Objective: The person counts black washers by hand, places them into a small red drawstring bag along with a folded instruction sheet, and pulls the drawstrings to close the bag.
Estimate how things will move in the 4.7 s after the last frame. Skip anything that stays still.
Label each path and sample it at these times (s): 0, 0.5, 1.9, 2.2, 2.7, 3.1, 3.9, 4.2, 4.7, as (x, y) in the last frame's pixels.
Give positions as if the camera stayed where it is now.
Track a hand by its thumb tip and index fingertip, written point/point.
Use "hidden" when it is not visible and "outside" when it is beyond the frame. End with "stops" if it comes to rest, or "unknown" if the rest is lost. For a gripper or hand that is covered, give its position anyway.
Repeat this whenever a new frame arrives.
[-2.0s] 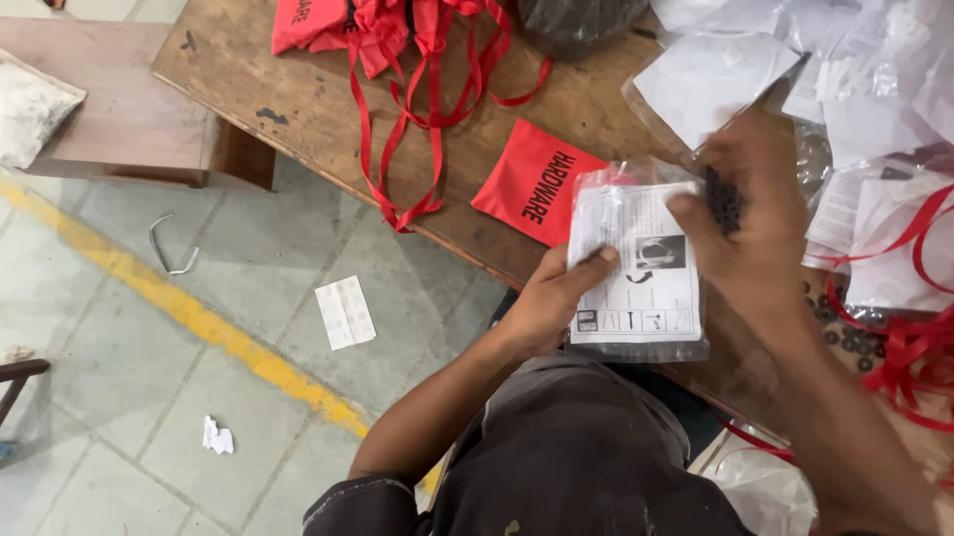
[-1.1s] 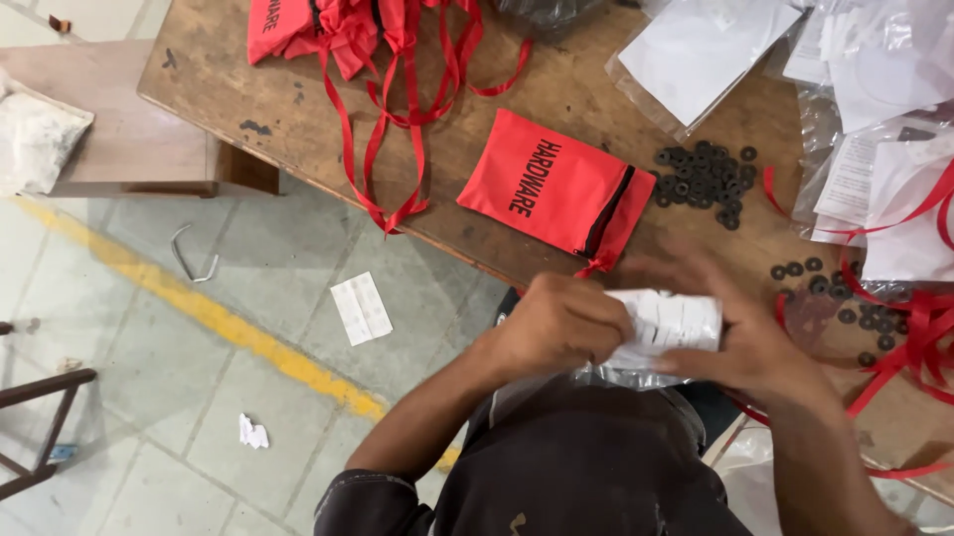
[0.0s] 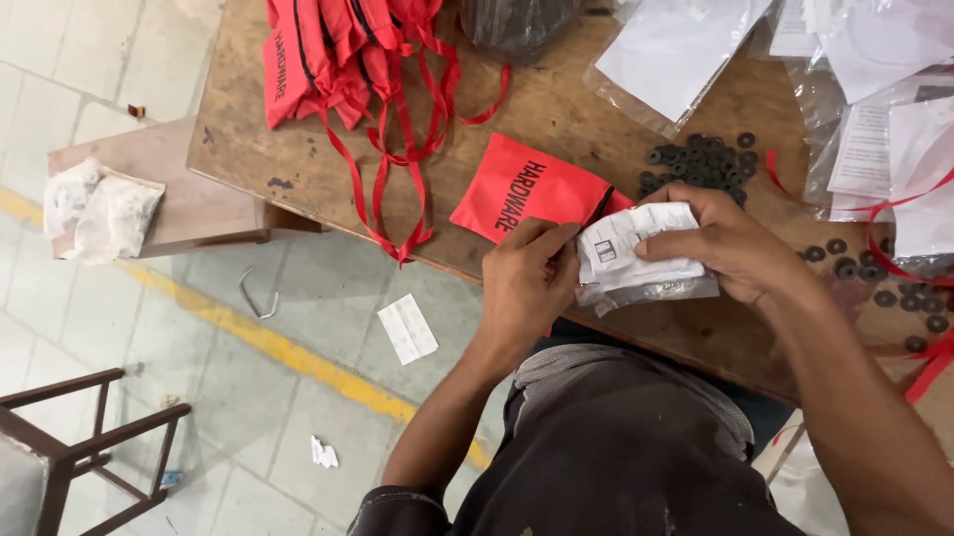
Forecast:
instruction sheet in clear plastic sleeve: (644, 256) (643, 230) (617, 237) (607, 256) (607, 254) (607, 269) (589, 247) hidden hidden
red HARDWARE bag: (537, 194) (525, 187) (525, 188) (529, 190) (523, 191) (522, 195) (512, 201) (522, 196) (532, 209)
left hand: (569, 240)/(572, 225) (556, 234)/(559, 205) (554, 217)/(556, 209) (565, 220)/(561, 213) (568, 219)/(562, 209) (582, 240)/(582, 219) (570, 243)/(567, 231) (570, 238)/(569, 222) (559, 210)/(562, 166)
right hand: (642, 249)/(635, 218) (647, 229)/(644, 185) (633, 242)/(632, 199) (623, 254)/(607, 213) (610, 240)/(594, 210) (608, 236)/(604, 207) (588, 256)/(576, 229) (584, 241)/(570, 223) (592, 248)/(590, 226)

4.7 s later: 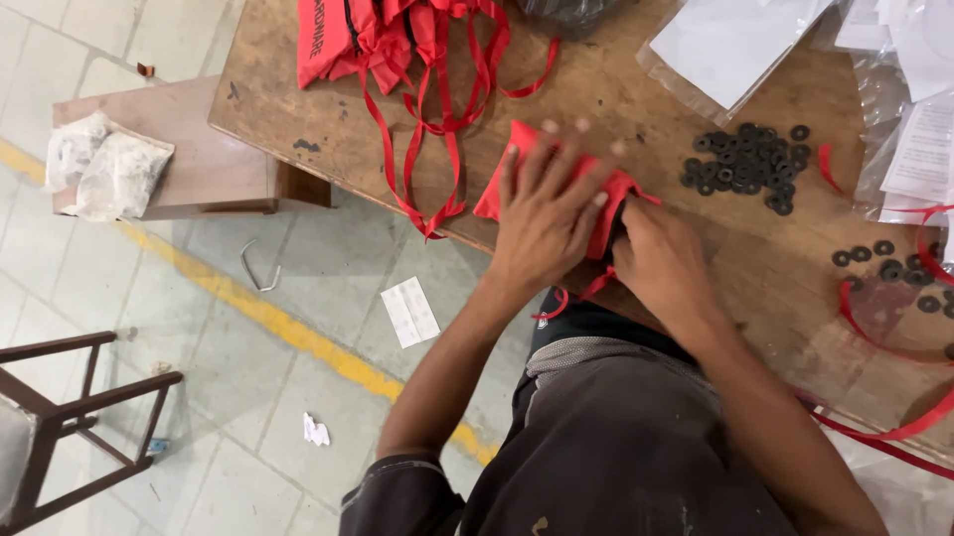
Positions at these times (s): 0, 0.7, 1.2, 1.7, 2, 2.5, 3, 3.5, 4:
red HARDWARE bag: (562, 191) (555, 191) (550, 189) (532, 207) (524, 214) (519, 226) (598, 348) outside outside
left hand: (594, 193)/(603, 146) (576, 268)/(547, 230) (579, 292)/(586, 272) (546, 290)/(541, 270) (542, 292)/(530, 277) (462, 294)/(470, 270) (482, 331)/(488, 313) (730, 414)/(733, 396) (711, 306)/(720, 292)
right hand: (621, 235)/(621, 212) (607, 265)/(598, 244) (583, 291)/(571, 262) (575, 285)/(562, 265) (569, 280)/(558, 254) (585, 283)/(589, 198) (679, 399)/(710, 375) outside outside

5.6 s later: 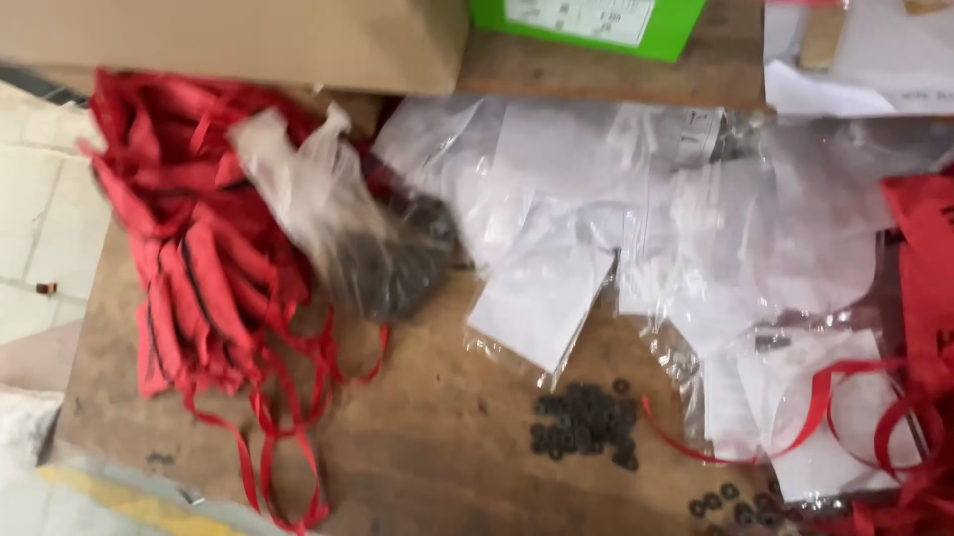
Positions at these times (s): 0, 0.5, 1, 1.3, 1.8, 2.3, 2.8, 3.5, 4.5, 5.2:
left hand: (504, 445)/(496, 430) (504, 411)/(504, 388) (499, 452)/(503, 430) (483, 514)/(495, 487) (445, 450)/(500, 419) (430, 424)/(508, 403) (420, 411)/(506, 392) stops

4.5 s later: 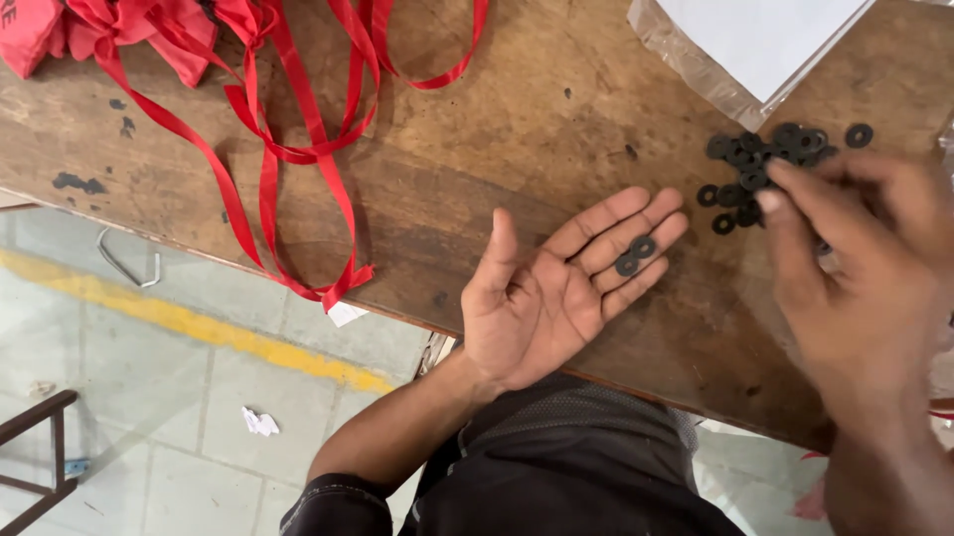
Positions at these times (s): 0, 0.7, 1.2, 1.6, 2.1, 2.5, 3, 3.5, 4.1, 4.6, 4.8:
handful of black washers: (635, 256) (635, 261) (631, 265) (636, 264) (621, 278) (614, 273) (618, 277) stops
left hand: (495, 205)/(644, 191) (499, 212)/(646, 197) (501, 217)/(642, 204) (495, 216)/(645, 198) (479, 217)/(641, 202) (470, 219)/(626, 200) (480, 218)/(635, 200) (490, 218)/(644, 212) (482, 220)/(642, 208) (492, 221)/(645, 209) (492, 220)/(648, 211)
right hand: (777, 208)/(786, 180) (759, 168)/(774, 137) (788, 180)/(791, 162) (625, 325)/(625, 299) (780, 273)/(786, 260) (803, 213)/(813, 182) (758, 220)/(764, 198) (649, 279)/(635, 243) (823, 218)/(820, 204) (758, 220)/(762, 194) (783, 223)/(786, 207)

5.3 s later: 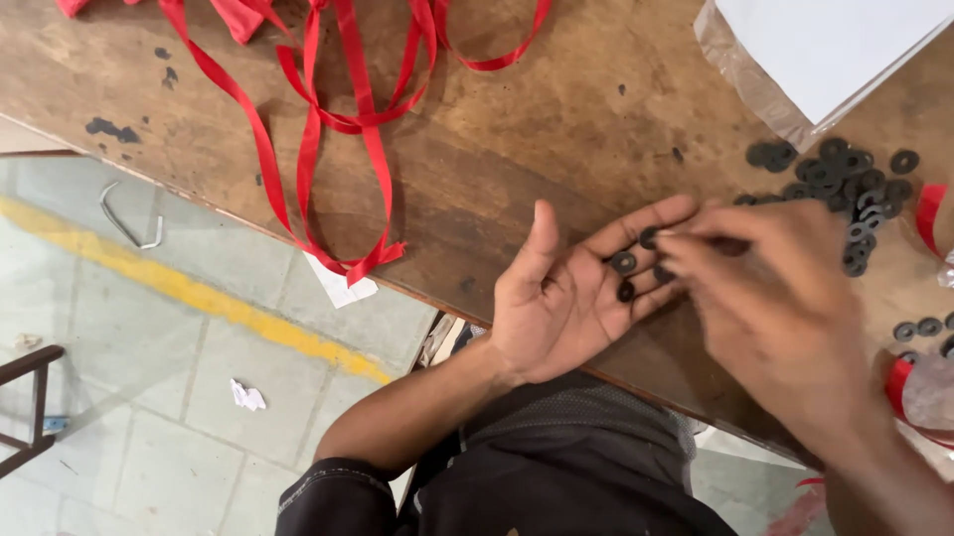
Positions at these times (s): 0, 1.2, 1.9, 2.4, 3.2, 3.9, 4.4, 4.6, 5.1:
handful of black washers: (641, 265) (654, 262) (657, 261) (656, 264) (657, 261) (659, 262) (668, 255) (685, 280) (750, 268)
left hand: (536, 196)/(685, 202) (538, 195)/(695, 199) (543, 194)/(694, 199) (543, 195)/(695, 201) (538, 202)/(692, 198) (542, 199)/(692, 200) (562, 190)/(703, 193) (633, 230)/(688, 287) (875, 293)/(925, 289)
right hand: (681, 271)/(668, 238) (869, 232)/(865, 217) (837, 188)/(845, 149) (768, 238)/(761, 213) (728, 284)/(700, 256) (685, 312)/(666, 291) (750, 300)/(736, 255) (836, 269)/(792, 212) (855, 265)/(777, 211)

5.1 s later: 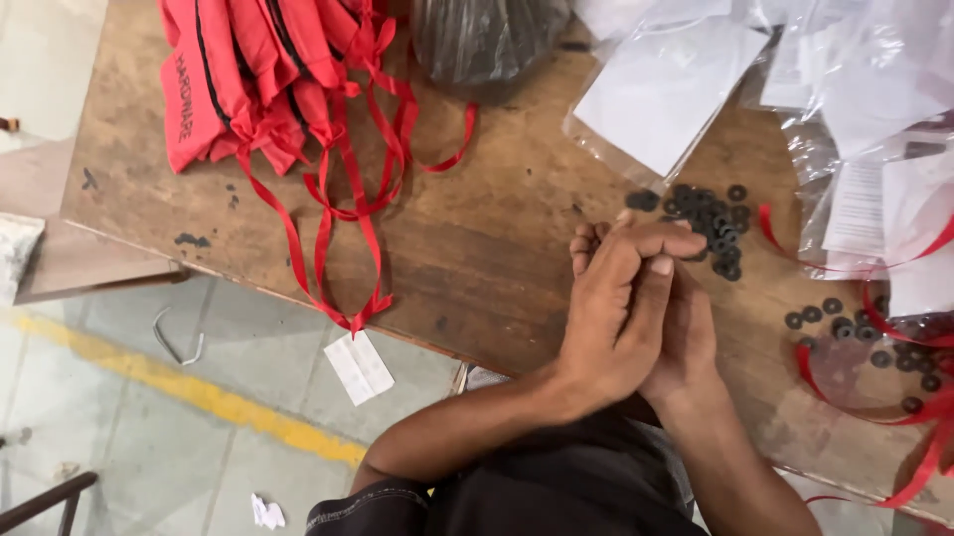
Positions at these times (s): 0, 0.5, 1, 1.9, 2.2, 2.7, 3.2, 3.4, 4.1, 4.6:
red HARDWARE bag: hidden (158, 120) (204, 94) (115, 88) (505, 219) (537, 250) (519, 259) (509, 257) (520, 259) (505, 255)
handful of black washers: (633, 283) (682, 278) (669, 271) (682, 271) (715, 313) (624, 324) hidden hidden hidden hidden
left hand: (662, 261)/(685, 252) (295, 3)/outside (207, 70)/(194, 66) (69, 89)/(56, 88) (486, 247)/(473, 237) (567, 292)/(566, 277) (499, 300)/(497, 268) (482, 299)/(482, 270) (528, 274)/(523, 262) (516, 267)/(510, 256)
right hand: (686, 264)/(630, 235) (733, 250)/(688, 238) (715, 236)/(670, 228) (732, 238)/(678, 234) (783, 278)/(733, 282) (678, 281)/(617, 278) (656, 227)/(489, 225) (634, 232)/(484, 235) (770, 338)/(750, 316) (784, 325)/(760, 297)

